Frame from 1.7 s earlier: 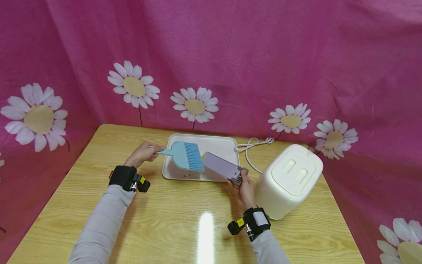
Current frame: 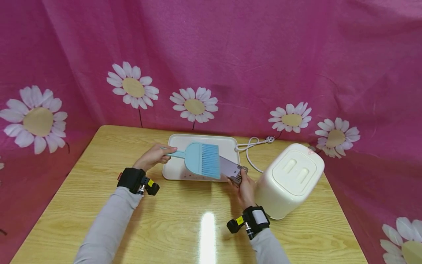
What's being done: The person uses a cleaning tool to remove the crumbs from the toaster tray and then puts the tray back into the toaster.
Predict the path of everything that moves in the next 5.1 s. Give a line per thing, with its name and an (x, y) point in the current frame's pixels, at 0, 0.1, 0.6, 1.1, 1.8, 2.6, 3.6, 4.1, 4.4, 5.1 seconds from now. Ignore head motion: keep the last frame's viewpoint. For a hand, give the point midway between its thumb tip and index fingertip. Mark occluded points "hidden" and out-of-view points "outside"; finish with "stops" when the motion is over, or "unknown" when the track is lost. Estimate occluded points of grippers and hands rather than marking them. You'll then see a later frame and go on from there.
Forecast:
light blue hand brush: (197, 158) (202, 161) (210, 168) (207, 166) (197, 160) (190, 157) (186, 155) (183, 154) (181, 152) (205, 162)
left hand: (180, 152) (184, 153) (194, 157) (191, 155) (181, 152) (174, 150) (171, 149) (169, 148) (169, 147) (188, 153)

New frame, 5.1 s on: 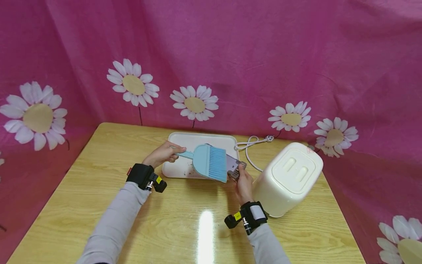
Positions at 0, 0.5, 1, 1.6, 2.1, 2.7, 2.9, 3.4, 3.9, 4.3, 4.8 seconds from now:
light blue hand brush: (205, 160) (201, 158) (195, 155) (191, 153) (188, 153) (185, 154) (184, 151) (205, 155) (210, 160) (205, 157) (198, 154)
left hand: (189, 151) (185, 151) (179, 149) (177, 147) (175, 147) (171, 147) (171, 145) (188, 147) (195, 150) (190, 149) (184, 147)

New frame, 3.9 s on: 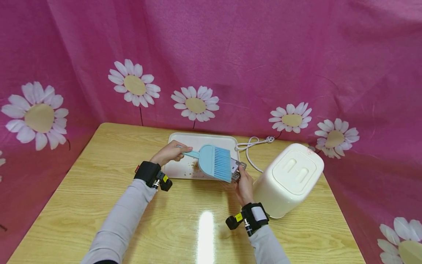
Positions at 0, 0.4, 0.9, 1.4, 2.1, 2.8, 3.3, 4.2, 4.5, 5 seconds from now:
light blue hand brush: (210, 161) (205, 158) (199, 154) (195, 152) (191, 152) (186, 154) (196, 154) (211, 167) (207, 165) (201, 158)
metal toaster crumb tray: (233, 165) (228, 163) (227, 163) (228, 162) (228, 161) (227, 161) (227, 162) (225, 158) (229, 163) (228, 161)
left hand: (196, 151) (191, 150) (184, 148) (182, 146) (176, 147) (173, 148) (181, 148) (196, 154) (192, 153) (187, 149)

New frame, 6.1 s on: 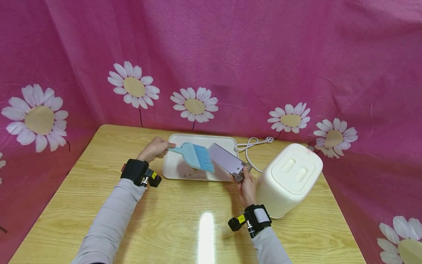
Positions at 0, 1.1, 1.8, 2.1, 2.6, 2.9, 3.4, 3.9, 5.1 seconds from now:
light blue hand brush: (193, 155) (200, 154) (201, 156) (197, 154) (194, 154) (192, 155) (189, 153) (193, 158) (176, 155)
left hand: (177, 147) (185, 147) (186, 148) (183, 148) (179, 148) (176, 148) (175, 147) (178, 151) (160, 155)

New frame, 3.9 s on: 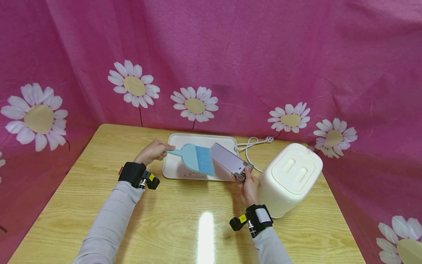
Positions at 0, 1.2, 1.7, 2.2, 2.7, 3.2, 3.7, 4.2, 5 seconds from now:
light blue hand brush: (193, 158) (177, 154) (148, 149) (137, 158) (137, 156) (139, 154) stops
metal toaster crumb tray: (229, 161) (228, 164) (228, 168) (229, 170) (229, 170) (229, 171) (228, 170) (228, 171) (219, 170)
left hand: (178, 150) (161, 154) (140, 161) (135, 168) (137, 174) (136, 176) (139, 175) (145, 170) (198, 180)
right hand: (246, 164) (246, 168) (246, 173) (247, 175) (247, 175) (248, 176) (246, 175) (245, 177) (231, 181)

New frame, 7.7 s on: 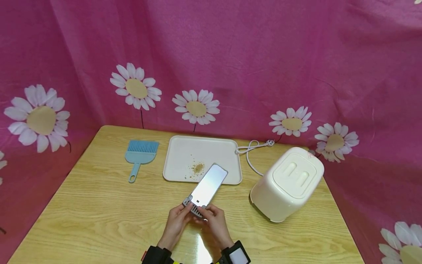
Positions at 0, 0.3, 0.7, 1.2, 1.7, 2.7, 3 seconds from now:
metal toaster crumb tray: (207, 188) (204, 193) (206, 197) (222, 212) (236, 224) (242, 226) (246, 225)
left hand: (197, 199) (193, 201) (196, 206) (210, 217) (221, 226) (229, 230) (231, 229)
right hand: (201, 205) (201, 209) (238, 207) (296, 213) (303, 192) stops

